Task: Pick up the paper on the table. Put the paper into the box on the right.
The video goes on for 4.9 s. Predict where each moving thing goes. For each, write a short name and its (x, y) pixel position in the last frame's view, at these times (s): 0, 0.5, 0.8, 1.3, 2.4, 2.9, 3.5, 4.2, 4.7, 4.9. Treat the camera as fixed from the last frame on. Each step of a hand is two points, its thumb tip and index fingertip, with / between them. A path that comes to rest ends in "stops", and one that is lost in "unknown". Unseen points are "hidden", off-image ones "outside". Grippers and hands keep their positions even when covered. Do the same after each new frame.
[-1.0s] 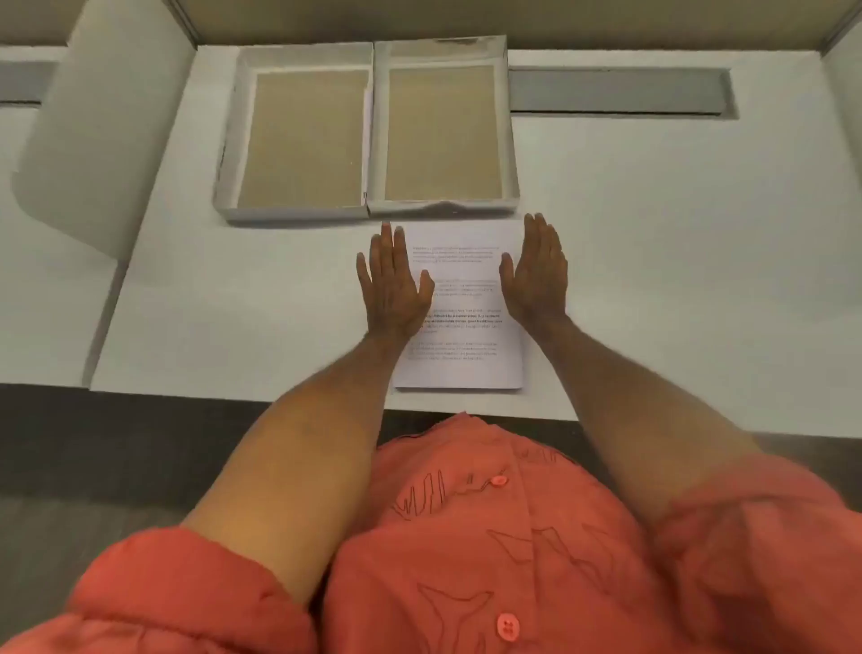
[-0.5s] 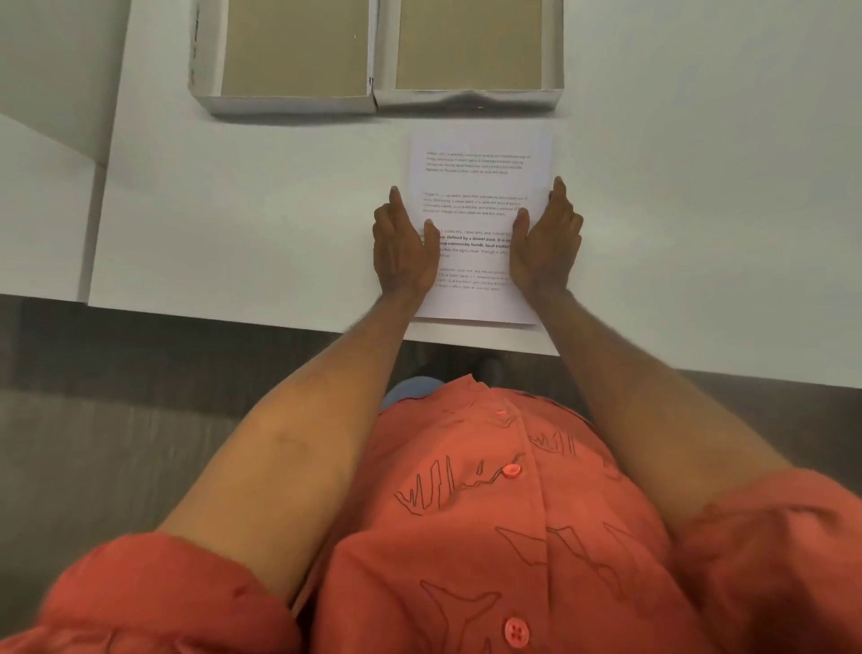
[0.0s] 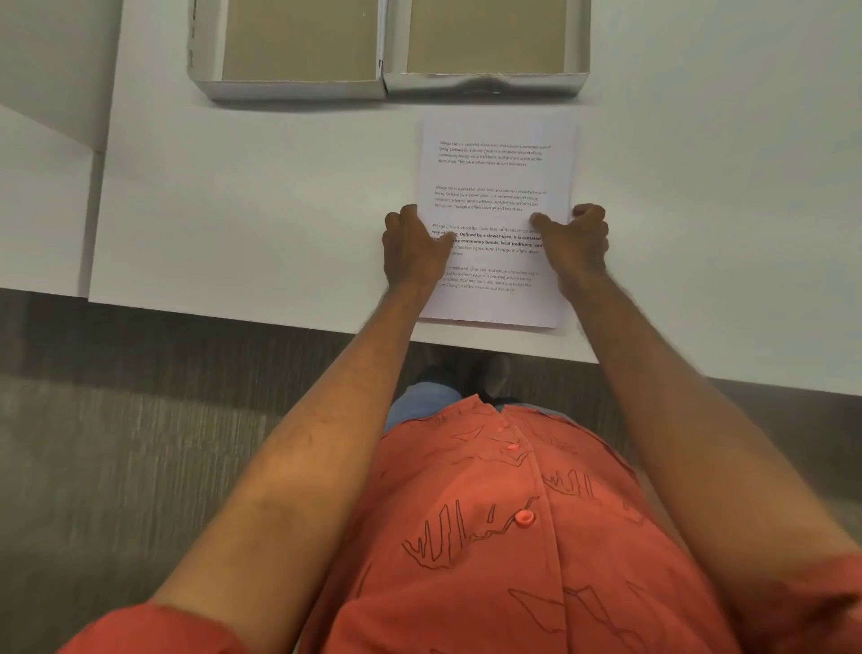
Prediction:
stack of printed paper: (494, 221) (494, 219) (494, 217) (487, 213) (503, 182) (504, 195) outside outside stops
left hand: (451, 232)/(418, 215) (452, 233)/(416, 213) (452, 233)/(417, 212) (451, 233)/(416, 211) (437, 203)/(444, 162) (439, 223)/(447, 192) (431, 31)/(429, 4) (436, 1)/(427, 9) (440, 26)/outside (434, 36)/outside
right hand: (536, 215)/(575, 213) (524, 220)/(559, 220) (529, 221)/(533, 217) (539, 214)/(553, 205) (558, 229)/(574, 176) (541, 237)/(549, 207) (568, 38)/(581, 13) (540, 2)/(555, 8) (537, 19)/outside (535, 27)/outside

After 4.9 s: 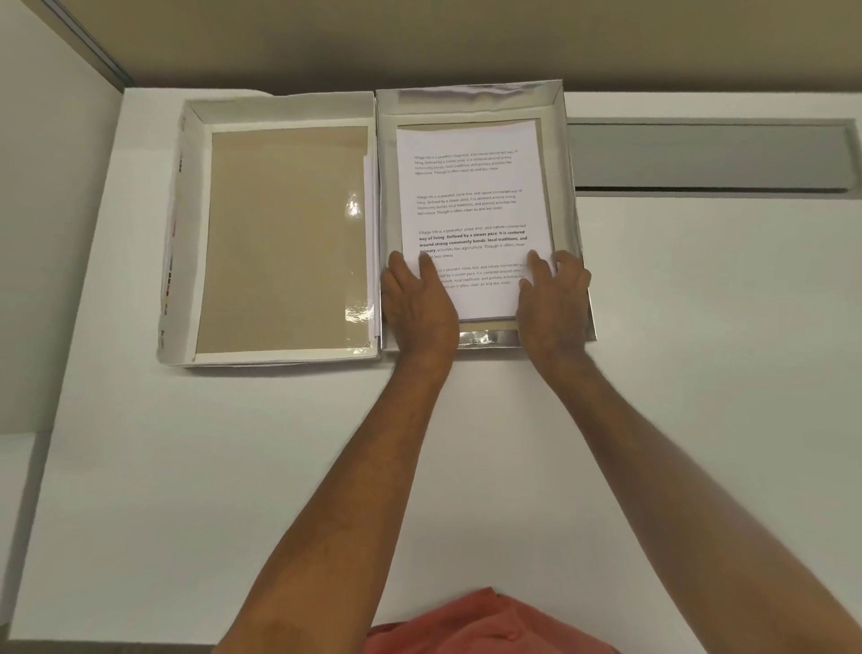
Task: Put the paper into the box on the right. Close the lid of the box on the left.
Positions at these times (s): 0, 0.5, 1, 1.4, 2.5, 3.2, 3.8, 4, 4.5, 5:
hinged cardboard box lid: (276, 232) (276, 232) (284, 236) (249, 217) (483, 210) (482, 202) (476, 217) stops
left hand: (429, 297)/(421, 256) (327, 343)/(257, 330) (308, 359)/(238, 372) (298, 350)/(191, 331) (452, 354)/(467, 295) (435, 343)/(376, 283) (424, 353)/(385, 295) (422, 355)/(388, 298) (418, 354)/(389, 298) (415, 349)/(385, 294)
right hand: (530, 287)/(540, 258) (404, 327)/(400, 293) (385, 357)/(380, 316) (376, 363)/(376, 318) (613, 289)/(601, 280) (612, 272)/(594, 273) (602, 303)/(591, 327) (597, 309)/(599, 336) (589, 311)/(584, 293) (585, 312)/(572, 300)

